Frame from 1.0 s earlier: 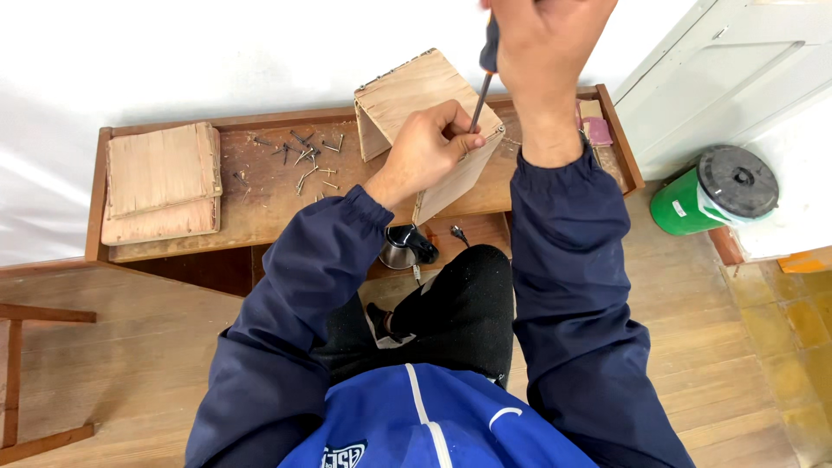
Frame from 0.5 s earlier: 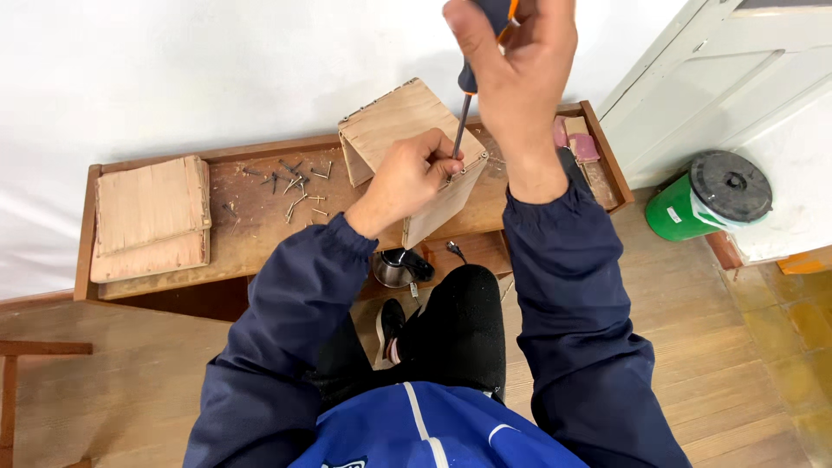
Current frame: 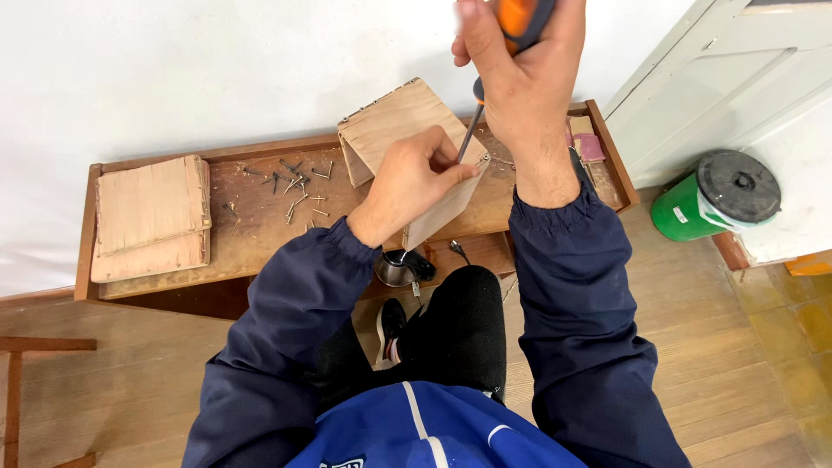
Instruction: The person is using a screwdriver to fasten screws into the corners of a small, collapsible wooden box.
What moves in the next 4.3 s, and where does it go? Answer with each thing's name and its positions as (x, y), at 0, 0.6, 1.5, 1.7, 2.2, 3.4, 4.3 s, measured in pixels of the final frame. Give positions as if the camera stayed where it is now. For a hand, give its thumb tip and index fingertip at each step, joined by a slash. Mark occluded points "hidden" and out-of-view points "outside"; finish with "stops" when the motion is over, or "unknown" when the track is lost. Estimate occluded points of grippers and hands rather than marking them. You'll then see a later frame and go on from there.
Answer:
screwdriver with dark blue and orange handle: (486, 78) (481, 83) (526, 85) (520, 84) (526, 91) (499, 67) (495, 62)
left hand: (478, 171)/(447, 168) (456, 166)/(460, 174) (426, 167)/(419, 161) (421, 155)/(420, 145) (324, 139)/(333, 129) (460, 162)/(465, 145) (471, 162)/(472, 169)
right hand: (471, 0)/outside outside outside outside outside outside/(514, 24) outside

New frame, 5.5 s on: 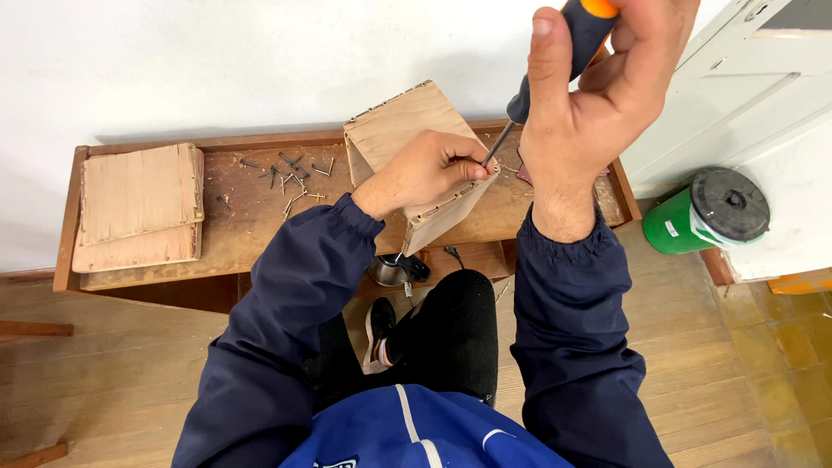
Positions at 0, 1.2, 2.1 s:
right hand: (558, 10)/outside (596, 18)/(555, 6) outside/(589, 7)

